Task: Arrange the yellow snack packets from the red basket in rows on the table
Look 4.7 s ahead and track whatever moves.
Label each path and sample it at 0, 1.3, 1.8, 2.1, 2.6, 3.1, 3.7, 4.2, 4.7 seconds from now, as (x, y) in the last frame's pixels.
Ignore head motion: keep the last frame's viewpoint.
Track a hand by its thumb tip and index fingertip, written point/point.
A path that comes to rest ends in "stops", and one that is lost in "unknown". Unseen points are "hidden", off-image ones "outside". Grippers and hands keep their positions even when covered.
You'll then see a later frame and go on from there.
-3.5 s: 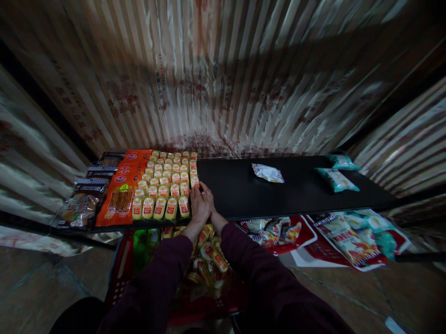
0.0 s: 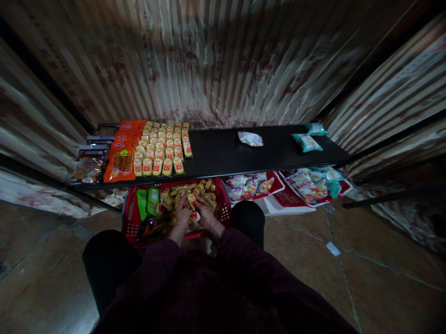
yellow snack packet with red label: (192, 199) (191, 196) (191, 192) (191, 190) (190, 192) (191, 194) (191, 197) (192, 194) (194, 191)
left hand: (189, 204)/(188, 194) (189, 199)/(187, 193) (190, 194)/(190, 190) unknown
right hand: (195, 202)/(195, 197) (197, 199)/(196, 190) (198, 197)/(195, 189) stops

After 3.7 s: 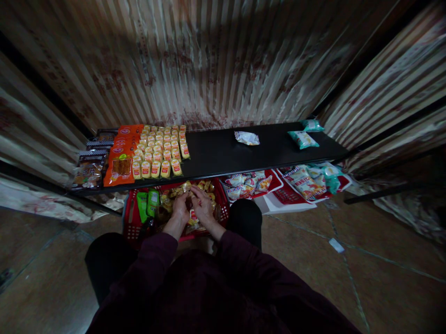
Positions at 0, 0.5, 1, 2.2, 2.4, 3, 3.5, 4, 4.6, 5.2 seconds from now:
yellow snack packet with red label: (189, 198) (190, 194) (192, 192) (192, 172) (192, 168) (190, 159) (188, 156) stops
left hand: (189, 193)/(188, 192) (189, 195)/(187, 192) (188, 197)/(190, 190) (188, 181)/(190, 174) (186, 176)/(189, 169) (188, 166)/(188, 160) (187, 164)/(187, 159) (187, 165)/(187, 159) (186, 173)/(185, 161) (183, 172)/(184, 159)
right hand: (193, 198)/(189, 189) (194, 200)/(189, 190) (191, 194)/(192, 188) (197, 177)/(195, 171) (196, 173)/(195, 167) (191, 164)/(192, 158) (190, 163)/(190, 157) (190, 164)/(191, 157) (190, 157)/(193, 152) (187, 156)/(189, 151)

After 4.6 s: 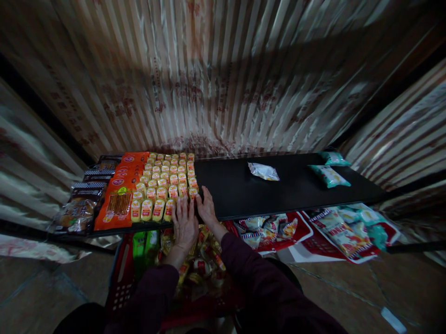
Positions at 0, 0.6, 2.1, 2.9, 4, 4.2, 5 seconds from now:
left hand: (193, 217)/(193, 201) (190, 214)/(191, 197) (189, 214)/(191, 197) (191, 214)/(194, 198) (191, 211)/(194, 198) (191, 211)/(194, 197) (196, 239)/(200, 221)
right hand: (198, 195)/(201, 187) (195, 192)/(196, 185) (196, 196)/(198, 188) (197, 199)/(198, 191) (196, 187)/(195, 182) (196, 187)/(196, 182) (204, 215)/(200, 206)

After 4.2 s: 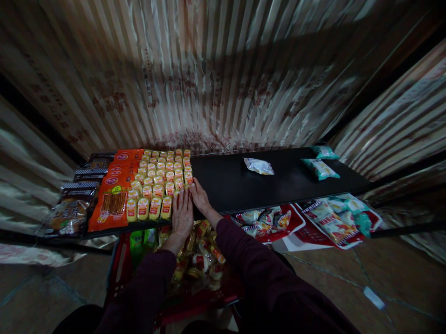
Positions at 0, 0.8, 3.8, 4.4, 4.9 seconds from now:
left hand: (189, 208)/(191, 194) (195, 235)/(199, 217) (183, 274)/(187, 259) (185, 263)/(183, 248) (184, 257)/(180, 246)
right hand: (193, 183)/(193, 178) (202, 211)/(197, 202) unknown

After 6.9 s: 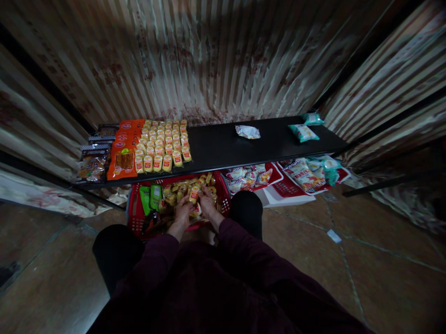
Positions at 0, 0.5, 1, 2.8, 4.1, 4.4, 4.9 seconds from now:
yellow snack packet with red label: (194, 194) (192, 194) (194, 191) (190, 195) (192, 192) (195, 190) (196, 183)
right hand: (198, 192)/(199, 185) (196, 195)/(195, 190) (195, 195)/(196, 187) (195, 200)/(191, 191) unknown

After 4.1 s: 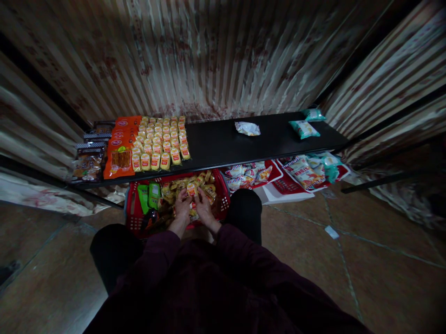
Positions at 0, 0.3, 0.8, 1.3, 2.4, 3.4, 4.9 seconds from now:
yellow snack packet with red label: (191, 190) (194, 189) (194, 181) (192, 168) (188, 156) (188, 154) (185, 153)
left hand: (191, 197)/(188, 190) (194, 197)/(191, 190) (193, 190)/(193, 182) (190, 177)/(191, 168) (187, 165)/(184, 158) (187, 159)/(185, 153) (181, 166)/(177, 154)

